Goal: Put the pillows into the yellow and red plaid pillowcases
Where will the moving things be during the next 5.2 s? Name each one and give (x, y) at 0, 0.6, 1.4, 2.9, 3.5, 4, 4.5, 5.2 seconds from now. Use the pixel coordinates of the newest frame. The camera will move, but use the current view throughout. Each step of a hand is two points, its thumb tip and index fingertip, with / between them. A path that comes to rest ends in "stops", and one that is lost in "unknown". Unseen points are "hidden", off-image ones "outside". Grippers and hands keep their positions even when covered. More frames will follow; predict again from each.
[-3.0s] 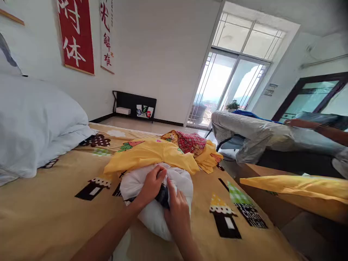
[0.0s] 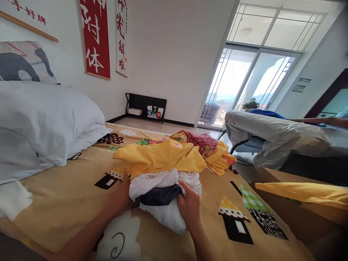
white pillow insert: (164, 197) (167, 202) hidden (167, 205) (166, 212) (173, 203) (165, 194) (169, 162)
yellow pillowcase with "Hi" print: (160, 157) (166, 160) (170, 159) (157, 164) (154, 162) (154, 160) (157, 147) (165, 97)
left hand: (131, 191)/(133, 190) (139, 179)/(139, 179) (151, 180)/(146, 185) (131, 191)/(130, 193) (167, 185)/(164, 173) (165, 175)/(164, 172) unknown
right hand: (181, 196)/(172, 185) (182, 203)/(173, 195) unknown

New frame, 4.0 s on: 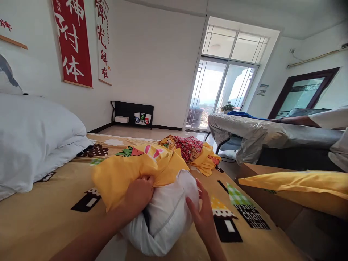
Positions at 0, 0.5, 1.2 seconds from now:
white pillow insert: (162, 214) (153, 206) (150, 172)
yellow pillowcase with "Hi" print: (140, 169) (140, 156) (137, 107)
right hand: (188, 196)/(195, 184) (155, 212)/(164, 190) (141, 139)/(140, 126)

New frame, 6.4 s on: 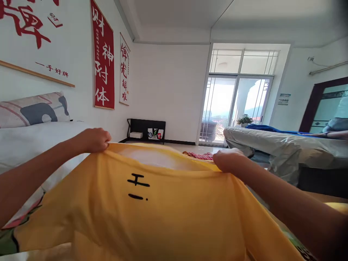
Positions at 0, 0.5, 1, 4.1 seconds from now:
white pillow insert: (152, 159) (153, 178) (154, 196) (149, 189)
yellow pillowcase with "Hi" print: (158, 210) (158, 197) (152, 228) (159, 210)
left hand: (106, 139)/(101, 142) (98, 158)/(99, 153) (111, 202)/(109, 200) (175, 212)/(173, 214)

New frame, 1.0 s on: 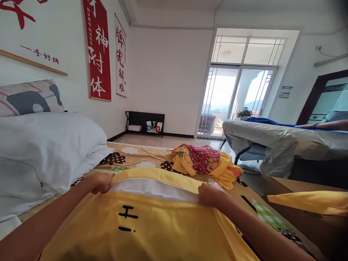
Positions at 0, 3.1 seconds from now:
white pillow insert: (153, 191) (149, 183)
yellow pillowcase with "Hi" print: (152, 221) (158, 204)
left hand: (110, 197)/(109, 195) (175, 206)/(173, 208)
right hand: (198, 206)/(195, 199) (188, 184)/(180, 177)

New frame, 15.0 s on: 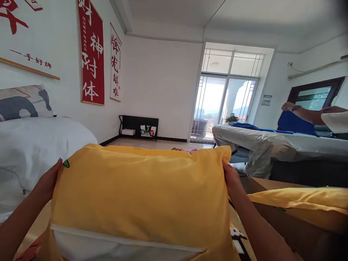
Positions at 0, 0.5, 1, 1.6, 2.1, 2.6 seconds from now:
white pillow insert: (125, 247) (123, 251) (113, 229) (127, 181) (119, 182) (122, 187)
yellow pillowcase with "Hi" print: (141, 199) (138, 203) (125, 195) (129, 210) (121, 215) (128, 216)
right hand: (218, 160)/(215, 163) (220, 157)/(217, 164) (196, 153)/(199, 150) (202, 220)/(198, 216) (201, 198)/(198, 196) (170, 198)/(166, 186)

